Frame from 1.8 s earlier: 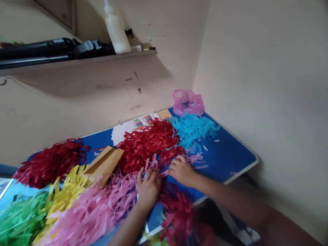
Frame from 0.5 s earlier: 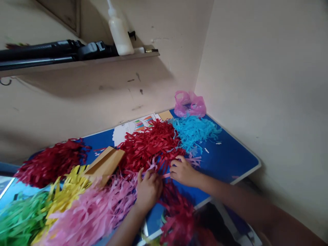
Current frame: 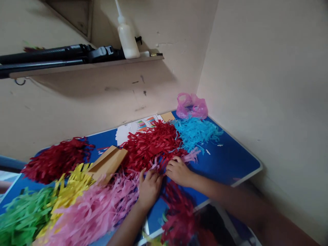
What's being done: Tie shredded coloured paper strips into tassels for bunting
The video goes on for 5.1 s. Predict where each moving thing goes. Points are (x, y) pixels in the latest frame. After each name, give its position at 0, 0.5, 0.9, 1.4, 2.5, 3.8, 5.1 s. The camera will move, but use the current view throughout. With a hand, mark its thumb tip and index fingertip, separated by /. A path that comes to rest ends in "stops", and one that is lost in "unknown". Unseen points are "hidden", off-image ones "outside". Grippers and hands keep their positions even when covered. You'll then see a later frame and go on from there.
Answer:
pink paper tassel: (165, 172) (166, 175) (165, 173) (161, 177) (97, 219) (154, 205) (159, 207)
left hand: (161, 178)/(165, 176) (160, 177)/(161, 178) (160, 177)/(165, 175) (152, 178)/(159, 175) (80, 207)/(80, 204) (154, 204)/(158, 203) (160, 206)/(161, 206)
right hand: (168, 173)/(169, 174) (170, 171)/(172, 173) (168, 172)/(170, 173) (159, 171)/(162, 175) (157, 194)/(158, 198) (160, 200)/(157, 201) (165, 200)/(164, 205)

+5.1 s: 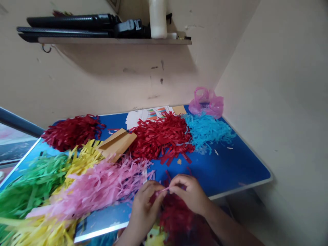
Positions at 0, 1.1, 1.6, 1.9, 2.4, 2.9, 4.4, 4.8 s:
pink paper tassel: (163, 192) (149, 198) (177, 207) (163, 207) (161, 215) (155, 209) (163, 200) (163, 200)
white string: hidden hidden hidden (202, 187) (197, 175) (180, 174) hidden hidden
left hand: (165, 191)/(166, 191) (161, 192)/(159, 192) (202, 201)/(200, 207) (175, 192)/(172, 195) (167, 198)/(165, 203) (149, 193)/(149, 188) (107, 216)/(105, 209) (112, 230)/(111, 217)
right hand: (170, 187)/(168, 191) (212, 206)/(206, 205) (210, 213)/(208, 215) (267, 180)/(260, 180) (242, 145)/(234, 145) (156, 190)/(164, 202) (160, 171)/(158, 161) (79, 191)/(74, 195)

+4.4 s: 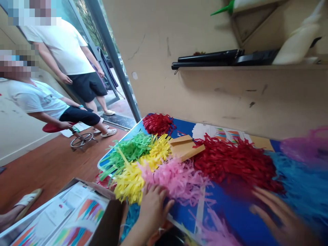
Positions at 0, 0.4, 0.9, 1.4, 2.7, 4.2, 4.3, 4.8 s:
yellow paper tassel: hidden hidden hidden hidden (153, 118) (236, 199) (244, 202) (243, 208)
left hand: (172, 197)/(170, 189) (170, 210)/(171, 200) (151, 169)/(150, 162) (141, 161)/(142, 158) (146, 112)/(143, 111) (229, 208)/(238, 212) (235, 212)/(244, 216) (233, 217)/(246, 209)
right hand: (241, 198)/(236, 185) (157, 163)/(154, 164) (156, 166)/(157, 166) (155, 165)/(156, 166) (155, 173)/(159, 171) (275, 229)/(271, 205) (277, 236)/(265, 211) (252, 223)/(244, 222)

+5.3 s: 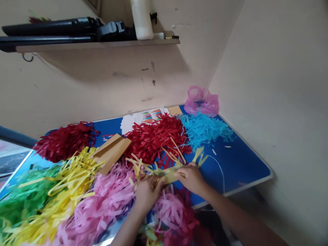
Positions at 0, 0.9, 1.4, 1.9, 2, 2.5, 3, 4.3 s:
left hand: (161, 178)/(161, 182) (160, 175)/(160, 173) (161, 182)/(165, 180) (161, 179)/(163, 179) (161, 178)/(162, 179) (160, 173)/(158, 176) (163, 174)/(164, 172) (162, 175)/(165, 173)
right hand: (175, 173)/(178, 178) (175, 169)/(176, 167) (179, 176)/(175, 175) (177, 175)/(175, 173) (175, 173)/(176, 173) (173, 167)/(175, 168) (171, 170)/(172, 171) (172, 169)/(173, 170)

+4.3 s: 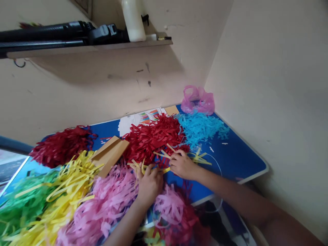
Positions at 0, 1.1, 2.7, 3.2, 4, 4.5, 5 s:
yellow paper tassel: (166, 170) (166, 171) (169, 189) (169, 194) (166, 196) (159, 202) (157, 197)
left hand: (162, 175)/(164, 173) (160, 175)/(163, 174) (159, 186)/(165, 184) (156, 191)/(158, 187) (170, 187)/(171, 186) (164, 192)/(167, 193) (162, 193)/(160, 190)
right hand: (171, 168)/(172, 170) (171, 168)/(172, 170) (165, 190)/(166, 186) (170, 180)/(170, 177) (181, 179)/(178, 177) (169, 186)/(169, 186) (169, 184)/(166, 183)

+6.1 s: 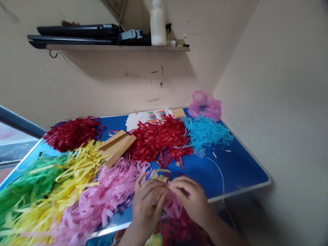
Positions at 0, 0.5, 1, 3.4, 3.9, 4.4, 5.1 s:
yellow paper tassel: (162, 186) (157, 193) (157, 204) (162, 192) stops
white string: (222, 178) (222, 178) (175, 178) hidden (215, 178) (212, 186) (198, 244)
left hand: (165, 191)/(169, 191) (166, 191)/(166, 192) (163, 181)/(161, 180) outside unknown
right hand: (173, 186)/(169, 188) (197, 164)/(194, 162) (181, 178)/(182, 183) unknown

